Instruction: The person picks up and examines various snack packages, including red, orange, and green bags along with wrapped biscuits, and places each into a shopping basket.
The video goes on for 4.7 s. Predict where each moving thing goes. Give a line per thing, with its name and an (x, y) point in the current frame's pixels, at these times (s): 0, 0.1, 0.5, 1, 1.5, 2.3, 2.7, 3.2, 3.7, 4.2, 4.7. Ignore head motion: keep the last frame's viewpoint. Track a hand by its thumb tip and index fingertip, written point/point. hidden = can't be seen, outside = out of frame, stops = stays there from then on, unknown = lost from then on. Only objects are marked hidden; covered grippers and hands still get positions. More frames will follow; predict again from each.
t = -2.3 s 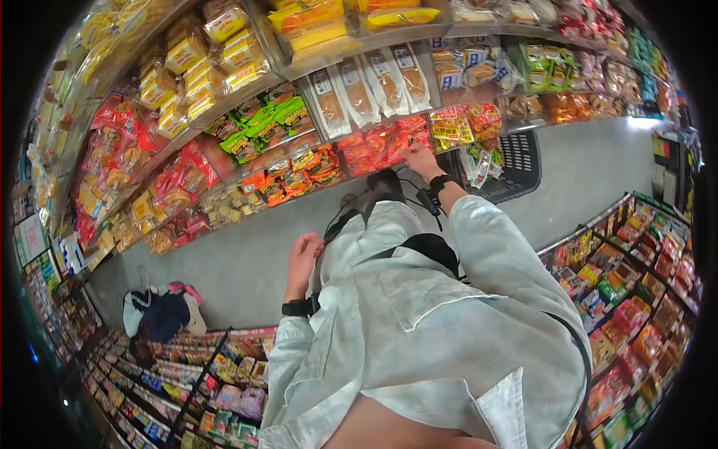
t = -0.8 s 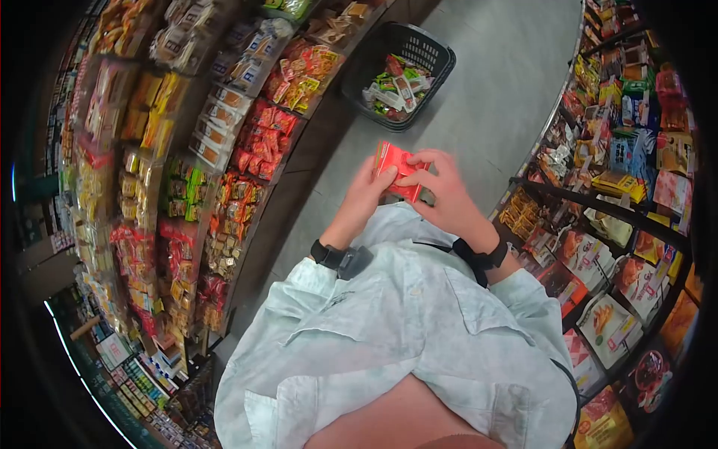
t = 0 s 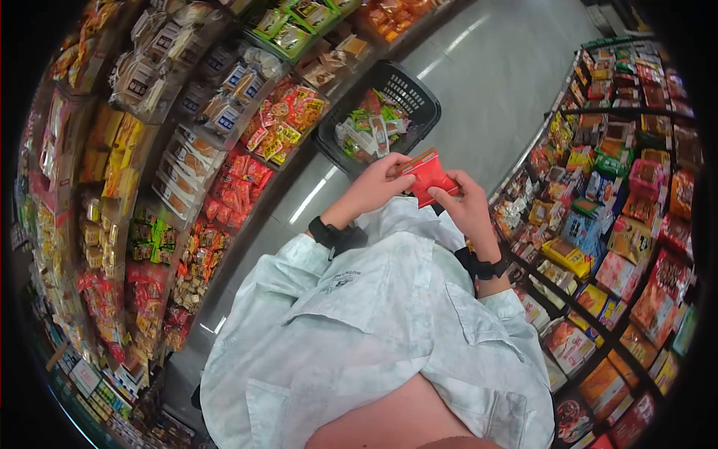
red snack packet: (430, 177) (423, 157) (370, 104) stops
orange snack bag: hidden hidden hidden hidden hidden hidden (206, 236) (206, 236) (216, 225) (227, 252) (287, 276)
left hand: (414, 178)/(416, 163) (394, 165)/(396, 153) (369, 165)/(369, 157) (428, 241)/(380, 203) unknown
right hand: (433, 190)/(439, 176) (431, 170)/(437, 153) (433, 139)/(429, 129) (613, 123)/(598, 95) unknown

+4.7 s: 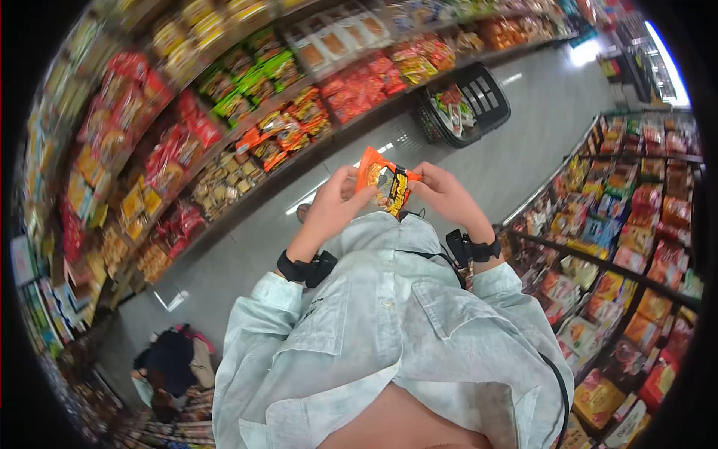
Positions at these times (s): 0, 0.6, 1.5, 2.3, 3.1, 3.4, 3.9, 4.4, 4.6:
orange snack bag: (387, 183) (449, 225) (462, 101) stops
left hand: (372, 189)/(366, 183) (518, 218)/(507, 205) (543, 102)/(536, 95) (548, 166)/(535, 160) (451, 228)/(434, 208) (414, 249)/(398, 244) (306, 243)/(296, 243) (267, 223)/(261, 225) (262, 212)/(256, 214)
right hand: (409, 186)/(408, 184) (527, 229)/(523, 226) (571, 120)/(566, 112) (551, 139)/(543, 136) (471, 203)/(461, 202) (407, 183)/(397, 183) (261, 146)/(264, 154) (258, 139)/(262, 143) (258, 140)/(262, 145)

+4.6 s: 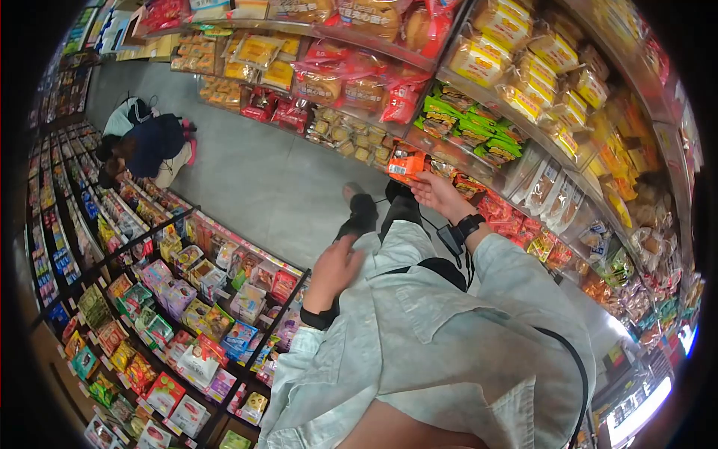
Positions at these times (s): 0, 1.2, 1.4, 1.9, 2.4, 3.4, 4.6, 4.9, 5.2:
orange snack bag: (405, 164) (380, 272) (368, 298) (389, 372) (417, 403) (532, 378) (530, 258) stops
left hand: (360, 253)/(353, 238) (358, 279)/(386, 234) (346, 301)/(374, 266) (376, 369)/(386, 352) (423, 402)/(405, 396) (522, 373)/(533, 358) (453, 361)/(454, 348) (426, 355)/(428, 340) (397, 343)/(396, 328)
right hand: (419, 173)/(415, 176) (368, 298)/(375, 295) (357, 319)/(364, 316) (386, 378)/(386, 373) (404, 402)/(412, 397) (514, 387)/(522, 380) (477, 368)/(473, 366) (471, 360)/(466, 358) (459, 319)/(455, 313)

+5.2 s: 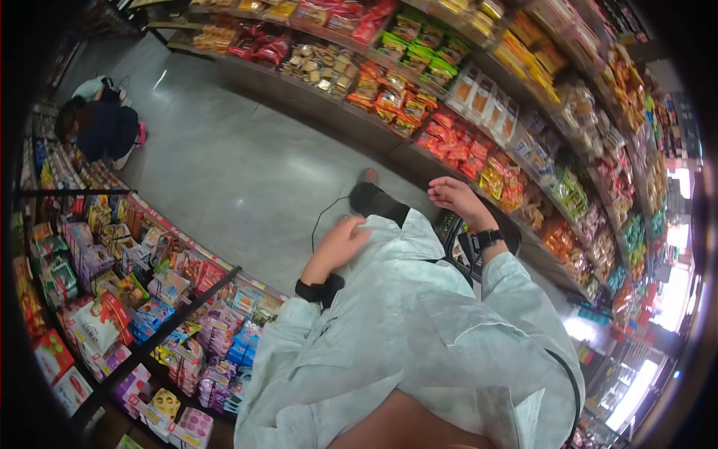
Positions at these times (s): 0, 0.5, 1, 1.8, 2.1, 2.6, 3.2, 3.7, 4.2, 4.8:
orange snack bag: (389, 103) (389, 103) (390, 103) (334, 105) (333, 147) (360, 271) (375, 305) (440, 294) (503, 270) (503, 270)
left hand: (368, 236)/(363, 222) (306, 165)/(299, 160) (321, 83)/(316, 82) (304, 70)/(323, 67) (304, 106)/(331, 103) (349, 276)/(378, 263) (408, 313)/(429, 317) (486, 294)/(494, 288) (532, 301)/(542, 286) (521, 304)/(518, 292)
right hand: (437, 188)/(431, 185) (401, 102)/(398, 106) (398, 91)/(394, 97) (310, 87)/(319, 89) (302, 130)/(313, 133) (354, 296)/(354, 293) (393, 328)/(395, 323) (482, 310)/(484, 310) (536, 315)/(540, 315) (542, 299)/(546, 291)

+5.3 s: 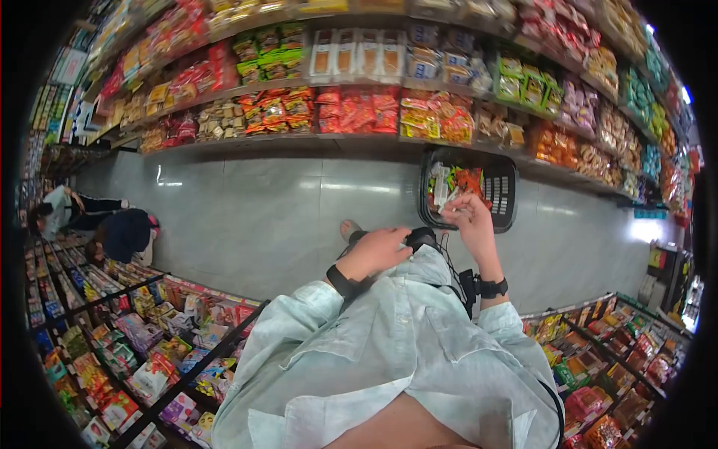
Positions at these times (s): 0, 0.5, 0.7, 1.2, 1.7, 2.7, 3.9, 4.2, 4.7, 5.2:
green snack bag: (249, 71) (249, 71) (249, 71) (249, 71) (253, 69) (266, 65) (432, 255) (455, 218) (471, 203) (471, 203)
left hand: (408, 252)/(406, 233) (356, 242)/(357, 226) (330, 213)/(331, 201) (276, 134)/(273, 132) (252, 59)/(244, 57) (260, 51)/(259, 49) (470, 261)/(488, 252) (496, 219)/(506, 206) (521, 261)/(522, 248) (542, 342)/(548, 335)
right hand: (459, 215)/(453, 202) (374, 194)/(365, 189) (333, 159)/(327, 159) (308, 106)/(304, 104) (337, 80)/(336, 75) (323, 173)/(333, 167) (476, 278)/(479, 273) (514, 239)/(519, 234) (540, 290)/(540, 283) (559, 338)/(558, 333)

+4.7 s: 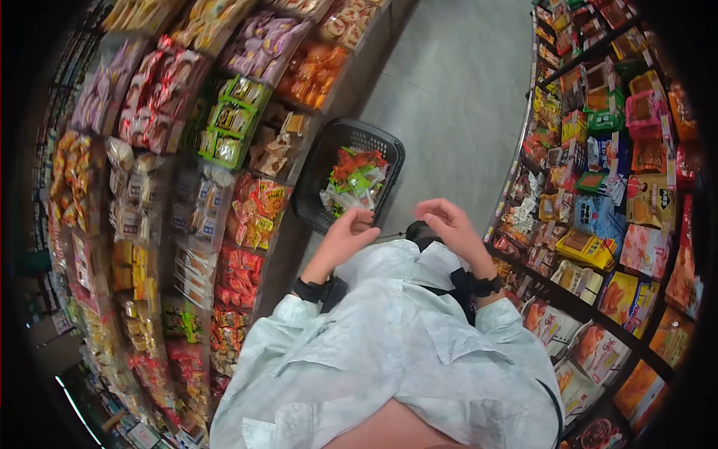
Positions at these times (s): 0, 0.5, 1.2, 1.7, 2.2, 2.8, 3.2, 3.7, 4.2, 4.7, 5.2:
round rice cracker in clear and red wrapper: hidden hidden outside outside outside outside outside outside (403, 16) hidden hidden
left hand: (377, 233)/(371, 216) (505, 227)/(505, 207) (531, 100)/(530, 87) (465, 9)/(454, 10) outside outside outside outside (407, 13)/(379, 20) (364, 117)/(357, 123) (364, 74)/(360, 79)
right hand: (426, 217)/(420, 209) (510, 208)/(504, 205) (525, 73)/(519, 71) outside outside outside outside outside (414, 3)/(402, 7) (403, 53)/(391, 59) (387, 16)/(379, 22)

